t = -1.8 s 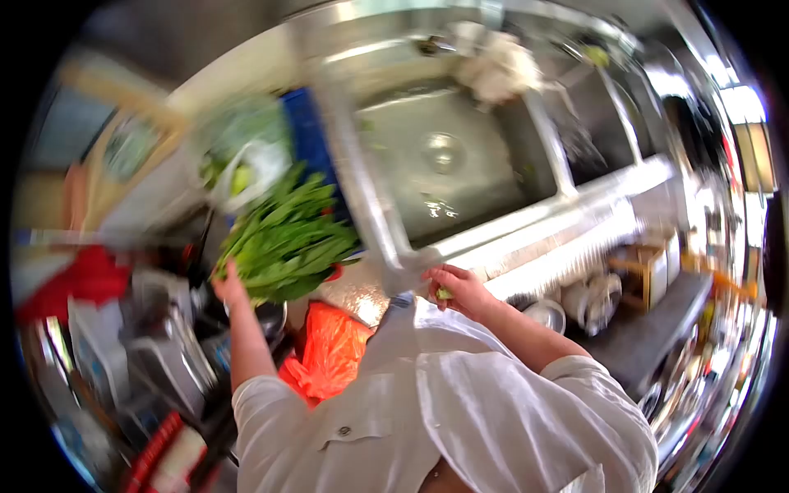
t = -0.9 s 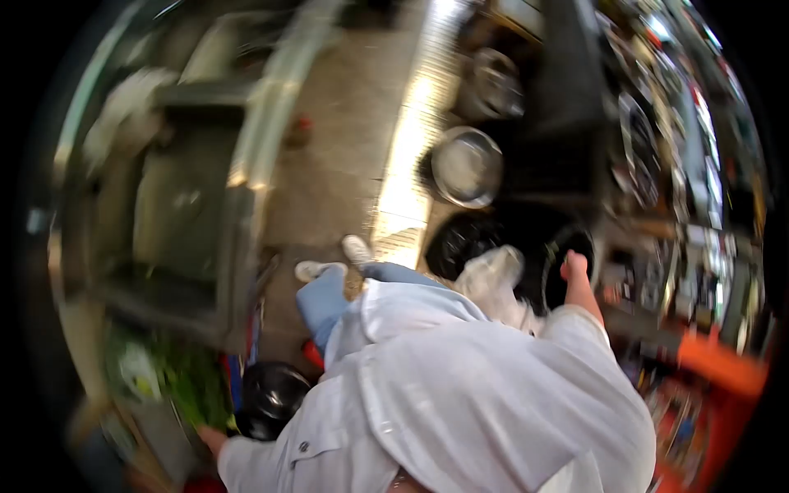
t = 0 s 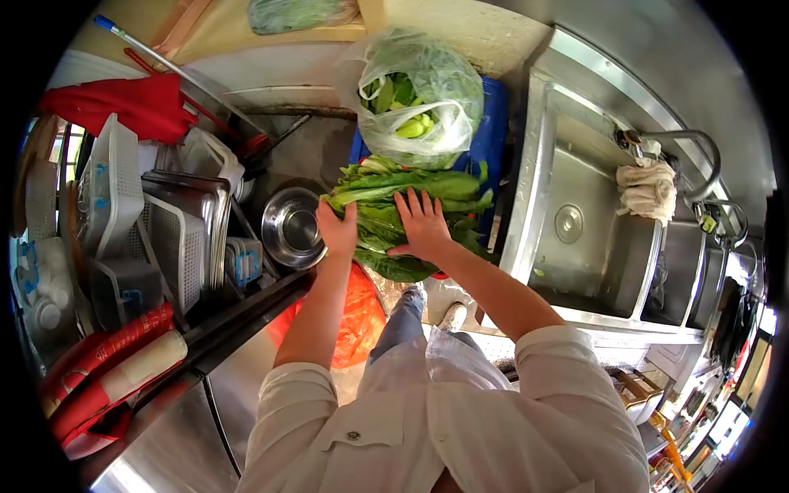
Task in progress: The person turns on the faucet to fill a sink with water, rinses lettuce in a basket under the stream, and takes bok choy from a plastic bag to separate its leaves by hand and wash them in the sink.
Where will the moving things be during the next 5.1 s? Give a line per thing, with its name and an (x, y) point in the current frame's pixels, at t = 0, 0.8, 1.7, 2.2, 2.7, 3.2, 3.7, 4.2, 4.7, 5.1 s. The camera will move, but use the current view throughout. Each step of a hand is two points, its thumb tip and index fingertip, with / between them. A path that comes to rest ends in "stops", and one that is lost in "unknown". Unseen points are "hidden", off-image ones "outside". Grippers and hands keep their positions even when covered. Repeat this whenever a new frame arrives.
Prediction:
red plastic basket: (413, 203) (413, 203) (413, 203) (402, 218) (393, 228) (380, 259) (475, 262) (496, 248) (538, 300) (552, 327)
bunch of long lettuce leaves: (404, 216) (383, 220) (420, 224) (387, 220) (376, 231) (362, 257) (483, 253) (520, 271) (561, 348) (570, 371)
torn green leaf scrap: (539, 272) (539, 272) (539, 272) (539, 272) (539, 272) (572, 241) (609, 373) (611, 480) hidden hidden
left hand: (353, 203)/(334, 196) (325, 213)/(305, 204) (445, 242)/(444, 221) (381, 254)/(377, 251) (361, 263)/(355, 256) (341, 299)/(336, 283) (459, 288)/(447, 263) (475, 312)/(479, 291) (513, 389)/(513, 366) (525, 403)/(520, 384)
right hand: (392, 254)/(399, 195) (370, 217)/(384, 172) (552, 270)/(561, 261) (567, 227)/(565, 215) (564, 206)/(562, 192) (574, 237)/(568, 234) (604, 279)/(602, 285) (604, 472)/(611, 472) outside (611, 438)/(616, 431)

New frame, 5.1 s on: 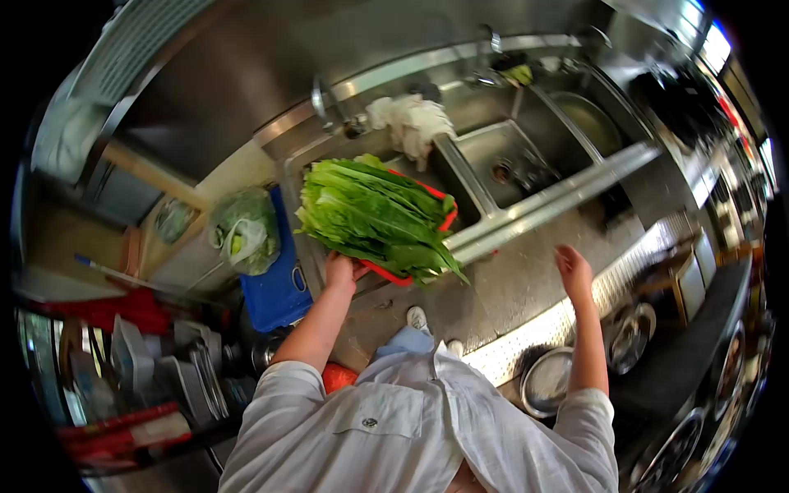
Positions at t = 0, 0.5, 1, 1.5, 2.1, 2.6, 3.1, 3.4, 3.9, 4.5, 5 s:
red plastic basket: (394, 224) (349, 200) (347, 200) (342, 192) (338, 179) (324, 205) (334, 183) (344, 188) (351, 191) (374, 179) (374, 187)
bunch of long lettuce leaves: (374, 216) (333, 200) (331, 201) (328, 195) (321, 181) (309, 213) (316, 187) (328, 188) (330, 185) (358, 164) (357, 177)
left hand: (350, 241)/(351, 241) (326, 227)/(325, 227) (328, 229)/(326, 228) (324, 221)/(323, 221) (320, 207)/(319, 206) (317, 238)/(314, 239) (300, 228)/(306, 220) (319, 211)/(311, 205) (313, 196)/(307, 208) (340, 177)/(338, 182) (347, 193)/(340, 193)
right hand: (560, 260)/(561, 252) (367, 133)/(372, 127) (358, 134)/(357, 134) (355, 143)/(356, 141) (360, 147)/(369, 143) (346, 171)/(345, 178) (355, 153)/(352, 167) (376, 167)/(375, 174) (380, 168)/(379, 174) (404, 154)/(402, 160) (350, 151)/(354, 126)

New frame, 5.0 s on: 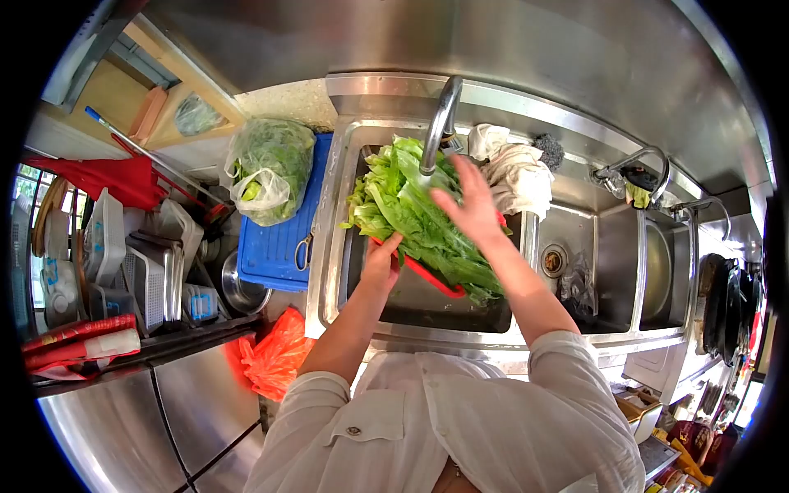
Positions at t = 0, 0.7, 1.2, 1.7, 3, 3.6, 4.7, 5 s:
red plastic basket: (434, 240) (388, 199) (394, 201) (391, 184) (374, 180) (388, 193) (454, 259) (439, 262)
bunch of long lettuce leaves: (422, 216) (368, 184) (360, 190) (365, 169) (341, 168) (362, 184) (425, 221) (434, 223)
left hand: (400, 232)/(392, 216) (345, 219)/(336, 208) (350, 225)/(353, 215) (358, 203)/(351, 195) (331, 204)/(333, 196) (350, 220)/(345, 214) (409, 245)/(407, 236) (421, 238)/(411, 230)
right hand: (435, 196)/(460, 160) (432, 237)/(437, 229) (395, 184)/(412, 159) (411, 171)/(416, 151) (410, 163)/(408, 142) (439, 195)/(451, 154) (424, 233)/(453, 188) (436, 225)/(463, 188)

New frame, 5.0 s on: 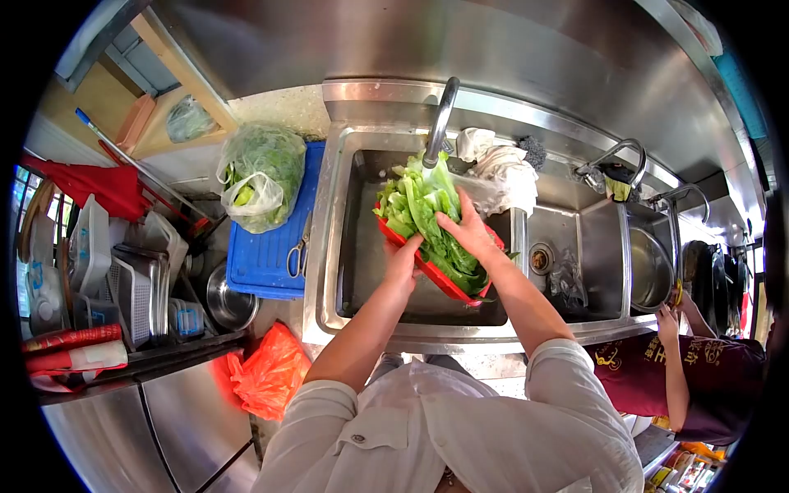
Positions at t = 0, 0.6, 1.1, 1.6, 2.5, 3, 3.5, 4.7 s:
red plastic basket: (438, 256) (381, 232) (364, 228) (398, 205) (384, 222) (386, 222) (365, 219) (358, 213)
bunch of long lettuce leaves: (432, 219) (413, 215) (404, 215) (441, 197) (430, 216) (432, 222) (410, 216) (394, 203)
left hand: (421, 234)/(409, 228) (405, 242)/(367, 224) (393, 248)/(352, 226) (422, 229)/(379, 204) (408, 259)/(366, 232) (412, 268)/(370, 236) (398, 256)/(353, 228) (388, 235)/(348, 215)
right hand: (435, 220)/(457, 185) (410, 224)/(416, 200) (399, 233)/(405, 208) (436, 210)/(438, 198) (418, 248)/(423, 226) (421, 261)/(426, 232) (404, 245)/(409, 218) (388, 223)/(396, 196)

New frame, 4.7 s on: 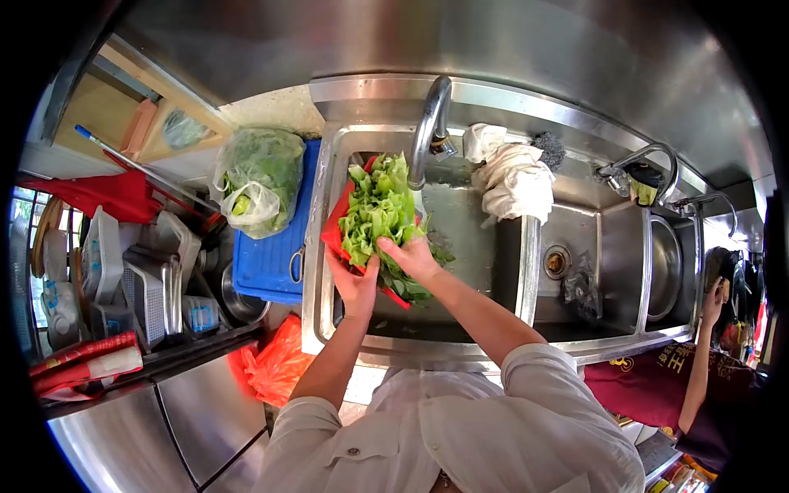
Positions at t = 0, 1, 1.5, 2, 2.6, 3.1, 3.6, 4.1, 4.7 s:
red plastic basket: (345, 232) (390, 224) (372, 250) (330, 259) (363, 233) (358, 233) (373, 255) (386, 263) (378, 274)
bunch of long lettuce leaves: (385, 219) (441, 214) (417, 228) (381, 242) (412, 221) (408, 229) (402, 208) (388, 221) (355, 244)
left hand: (378, 256)/(335, 234) (416, 243)/(380, 209) (395, 221)/(372, 200) (368, 234)/(334, 202) (405, 203)/(364, 174) (382, 238)/(356, 196) (377, 220)/(358, 193) (372, 228)/(366, 223) (317, 283)/(319, 265)
right hand: (378, 242)/(389, 210) (434, 226)/(442, 209) (428, 205)/(438, 206) (400, 219)/(390, 221) (438, 191)/(415, 196) (402, 230)/(419, 212) (388, 204)/(430, 183) (373, 205)/(416, 193) (334, 282)/(363, 229)

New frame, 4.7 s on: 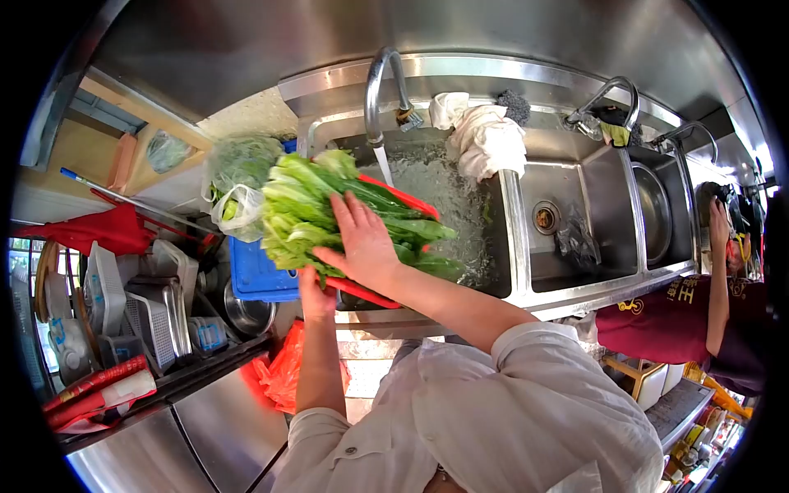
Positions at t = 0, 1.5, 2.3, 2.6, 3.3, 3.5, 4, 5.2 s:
red plastic basket: (367, 246) (287, 257) (293, 259) (295, 259) (300, 257) (303, 258) (323, 257) (278, 284)
bunch of long lettuce leaves: (339, 216) (257, 258) (268, 257) (269, 259) (273, 255) (274, 256) (293, 258) (258, 290)
curved steel faucet: (376, 89) (396, 89) (440, 87) (437, 90) (370, 91) stops
thin green lettuce scrap: hidden hidden (416, 97) (424, 109) (441, 136) (440, 190) hidden hidden
left hand: (310, 263)/(310, 248) (227, 312)/(233, 291) (237, 302)/(244, 284) (238, 302)/(244, 284) (242, 300)/(248, 281) (242, 302)/(250, 283) (265, 302)/(276, 283) (245, 336)/(257, 318)
right hand: (322, 249)/(342, 194) (413, 144)/(402, 139) (419, 107)/(416, 108) (424, 120)/(422, 111) (441, 147)/(442, 150) (437, 204)/(439, 203) (435, 221)/(431, 223) (355, 207)/(346, 185)

